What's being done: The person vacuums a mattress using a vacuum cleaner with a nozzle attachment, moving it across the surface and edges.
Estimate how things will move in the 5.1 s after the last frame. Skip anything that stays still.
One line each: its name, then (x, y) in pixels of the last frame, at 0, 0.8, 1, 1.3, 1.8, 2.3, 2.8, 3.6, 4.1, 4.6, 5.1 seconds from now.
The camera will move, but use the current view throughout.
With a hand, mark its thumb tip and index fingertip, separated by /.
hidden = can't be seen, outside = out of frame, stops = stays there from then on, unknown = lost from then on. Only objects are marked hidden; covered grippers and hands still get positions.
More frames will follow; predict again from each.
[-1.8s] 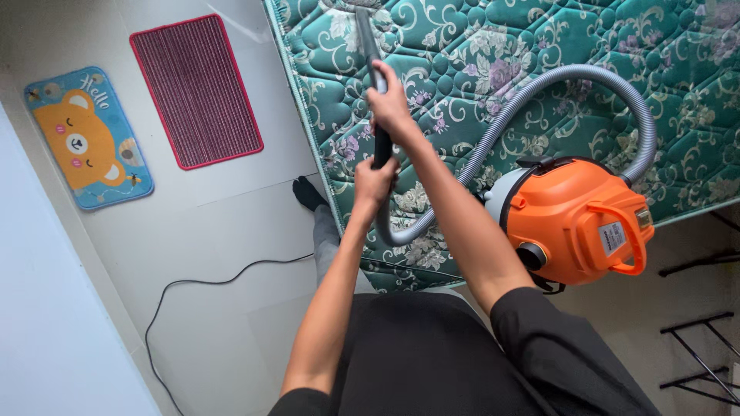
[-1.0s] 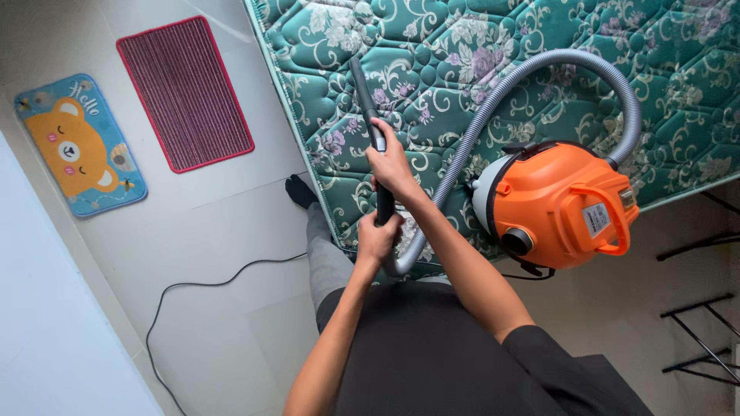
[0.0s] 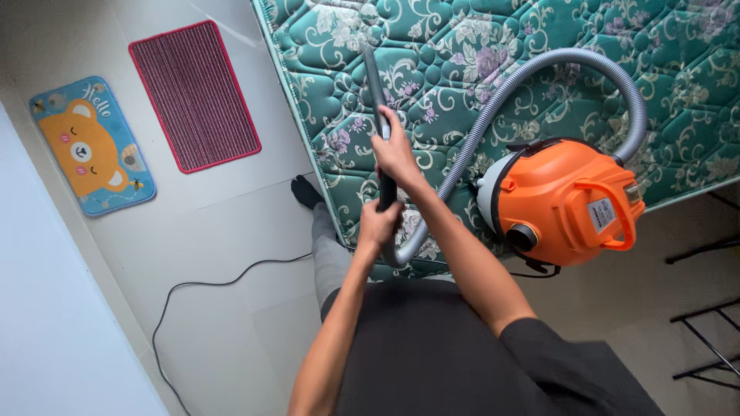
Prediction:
black vacuum wand with crevice nozzle and grey hose: (384, 133) (392, 69) (390, 82) (402, 132) (401, 99) (394, 88) (406, 131) (414, 150) (410, 175) (422, 183) (405, 144)
left hand: (400, 204)/(399, 213) (408, 141)/(404, 152) (407, 153)/(405, 164) (419, 206)/(419, 214) (417, 171)/(415, 180) (414, 160)/(411, 171) (424, 203)/(421, 212) (428, 222)/(425, 230) (423, 242)/(419, 249) (437, 248)/(422, 240) (436, 190)/(403, 168)
right hand: (376, 140)/(381, 108) (382, 77)/(388, 46) (385, 88)/(389, 56) (394, 141)/(400, 109) (391, 105)/(396, 74) (387, 97)/(392, 66) (400, 138)/(403, 107) (407, 159)/(410, 129) (403, 182)/(409, 152) (409, 184)/(418, 154) (407, 137)/(393, 146)

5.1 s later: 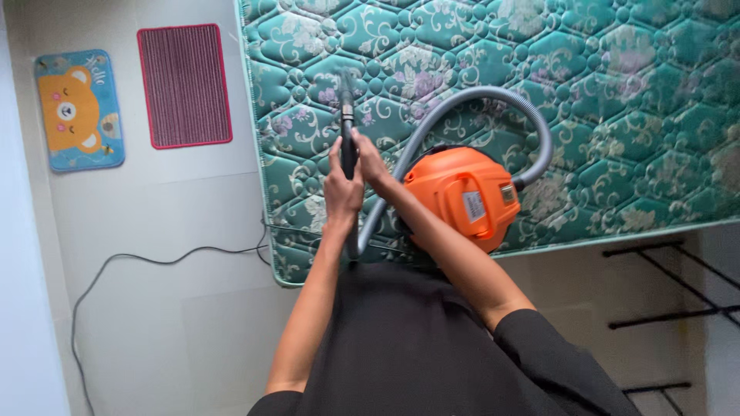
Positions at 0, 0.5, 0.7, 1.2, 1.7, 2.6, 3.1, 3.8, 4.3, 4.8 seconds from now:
black vacuum wand with crevice nozzle and grey hose: (347, 127) (351, 101) (351, 96) (341, 76) (341, 77) (338, 58) (352, 105) (339, 61) (350, 97) (356, 91)
left hand: (360, 161)/(336, 139) (369, 127)/(343, 99) (364, 114)/(342, 80) (347, 77)/(333, 62) (349, 84)/(334, 64) (344, 64)/(331, 52) (363, 115)/(347, 99) (346, 63)/(334, 51) (360, 109)/(345, 93) (364, 99)/(351, 84)
right hand: (354, 128)/(345, 138) (370, 158)/(354, 154) (366, 154)/(349, 160) (348, 123)/(343, 141) (352, 122)/(347, 149) (349, 104)/(348, 133) (368, 157)/(365, 187) (354, 106)/(356, 138) (367, 148)/(363, 182) (370, 140)/(364, 170)

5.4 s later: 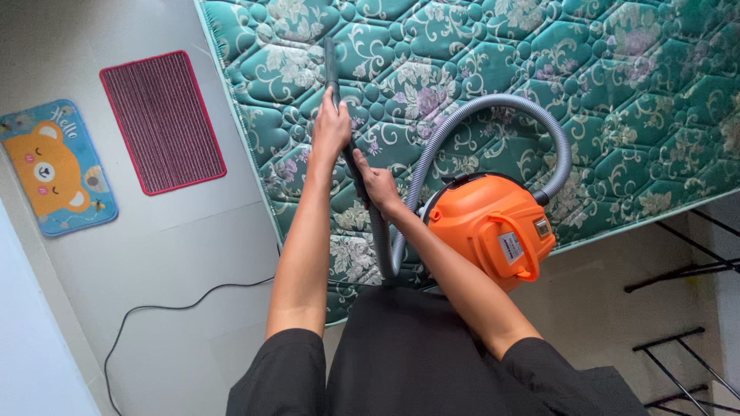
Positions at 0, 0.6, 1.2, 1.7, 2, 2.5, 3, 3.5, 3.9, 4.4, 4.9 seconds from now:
black vacuum wand with crevice nozzle and grey hose: (336, 104) (350, 144) (336, 94) (337, 118) (345, 135) (358, 153) (355, 137) (365, 129) (368, 113) (370, 91) (387, 146)
left hand: (342, 101)/(327, 84) (358, 150)/(343, 131) (344, 97)/(328, 80) (345, 121)/(329, 103) (354, 135)/(338, 117) (357, 142)/(338, 134) (367, 199)/(352, 185) (383, 192)/(381, 206) (399, 181)/(392, 201) (397, 161)/(386, 173) (410, 224)/(400, 223)
right hand: (357, 154)/(360, 188) (372, 202)/(370, 234) (363, 146)/(363, 181) (362, 174)/(363, 207) (371, 189)/(367, 222) (380, 197)/(365, 229) (371, 158)/(365, 175) (350, 126)/(371, 101) (355, 117)/(365, 96) (360, 94)/(370, 73) (381, 159)/(385, 131)

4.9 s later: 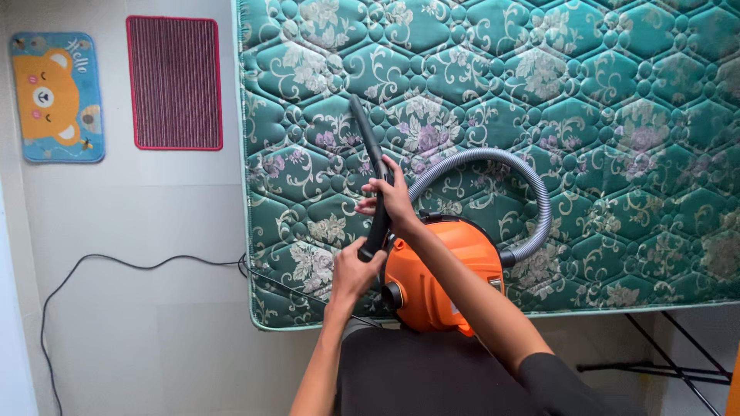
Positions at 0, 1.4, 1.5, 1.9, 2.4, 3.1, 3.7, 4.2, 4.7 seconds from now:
black vacuum wand with crevice nozzle and grey hose: (382, 173) (378, 179) (377, 183) (380, 141) (395, 112) (377, 163) (387, 115) (377, 177) (383, 154)
left hand: (381, 252)/(374, 248) (381, 252)/(373, 252) (380, 256)/(373, 256) (382, 208)/(373, 214) (398, 178)/(390, 181) (382, 233)/(374, 238) (394, 180)/(386, 183) (382, 243)/(373, 246) (385, 223)/(375, 227)
right hand: (373, 183)/(385, 158) (365, 194)/(376, 165) (364, 198)/(376, 168) (368, 152)/(379, 124) (385, 123)/(394, 96) (365, 178)/(375, 150) (377, 127)/(384, 100) (366, 190)/(377, 162) (372, 167)/(383, 141)

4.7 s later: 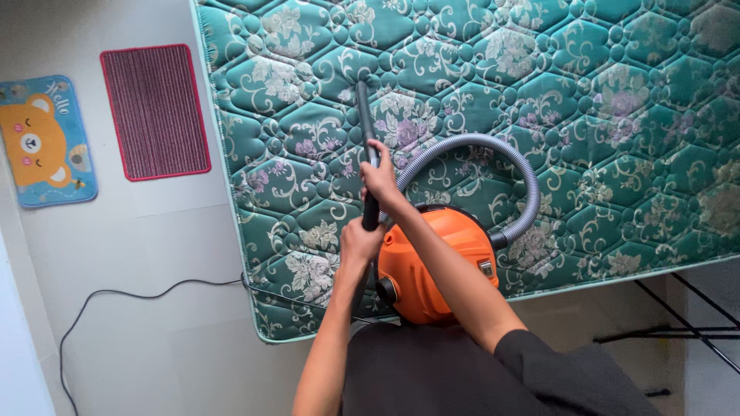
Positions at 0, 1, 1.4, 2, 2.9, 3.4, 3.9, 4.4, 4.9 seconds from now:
black vacuum wand with crevice nozzle and grey hose: (372, 156) (373, 186) (379, 140) (376, 148) (374, 149) (386, 156) (394, 181) (410, 191) (401, 161)
left hand: (383, 223)/(374, 228) (383, 254)/(375, 261) (382, 206)/(375, 210) (382, 215)/(373, 221) (384, 216)/(376, 219) (386, 226)/(382, 224) (414, 272)/(393, 259) (429, 270)/(409, 260) (414, 245)/(400, 241)
right hand: (363, 170)/(370, 143) (363, 198)/(372, 171) (367, 155)/(378, 129) (365, 159)/(376, 133) (363, 161)/(371, 133) (372, 161)/(382, 135) (376, 175)/(384, 149) (399, 173)/(404, 157) (389, 154)/(398, 136)

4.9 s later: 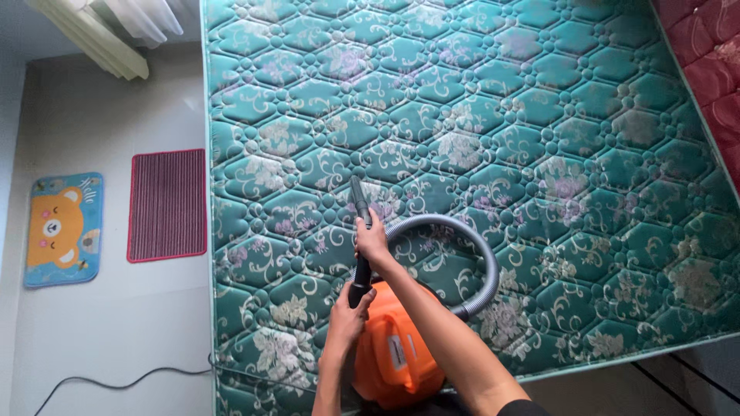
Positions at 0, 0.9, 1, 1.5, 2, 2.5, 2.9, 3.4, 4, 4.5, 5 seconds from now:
black vacuum wand with crevice nozzle and grey hose: (365, 222) (372, 231) (371, 234) (367, 216) (370, 200) (366, 236) (361, 204) (369, 201) (361, 226) (362, 208) (356, 245)
left hand: (374, 290)/(366, 292) (369, 302)/(359, 299) (368, 308)/(359, 303) (366, 277)/(350, 268) (370, 254)/(363, 251) (366, 302)/(352, 268) (361, 241)/(352, 218) (374, 239)/(365, 237) (360, 280)/(355, 277) (360, 251)/(356, 253) (346, 307)/(339, 308)
right hand: (357, 219)/(366, 208) (367, 228)/(378, 219) (367, 233)/(377, 224) (361, 213)/(373, 206) (365, 200)/(374, 191) (363, 244)/(370, 229) (362, 218)/(373, 204) (369, 236)/(359, 206) (350, 246)/(355, 239) (361, 223)/(356, 215) (350, 271)/(347, 258)

